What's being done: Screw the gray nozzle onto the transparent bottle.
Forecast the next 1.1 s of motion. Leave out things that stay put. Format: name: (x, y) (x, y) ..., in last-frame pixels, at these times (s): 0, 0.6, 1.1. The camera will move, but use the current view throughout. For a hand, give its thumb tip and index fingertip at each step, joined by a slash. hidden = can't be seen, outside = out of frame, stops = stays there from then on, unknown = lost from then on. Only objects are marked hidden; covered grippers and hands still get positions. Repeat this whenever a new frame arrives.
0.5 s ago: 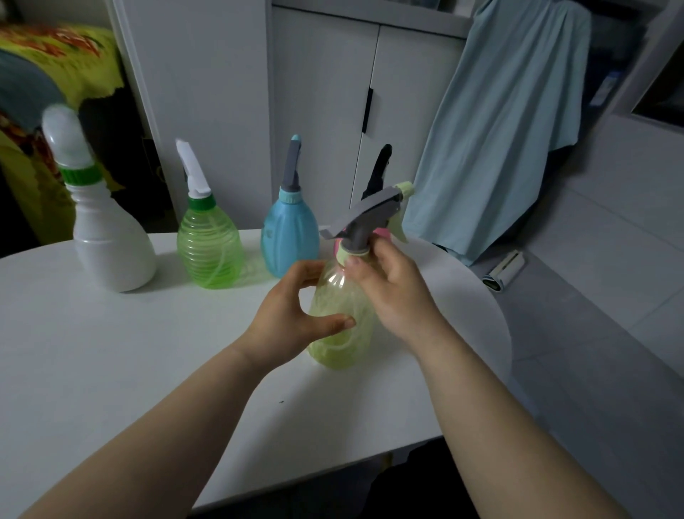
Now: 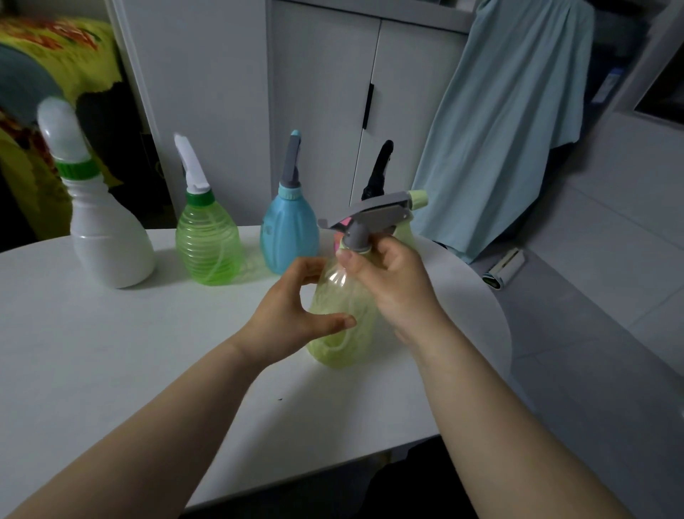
left hand: (349, 323)/(333, 269) (360, 328)/(349, 271) (363, 336)/(340, 268)
right hand: (332, 248)/(335, 238) (336, 259)/(339, 251) (325, 256)/(350, 246)

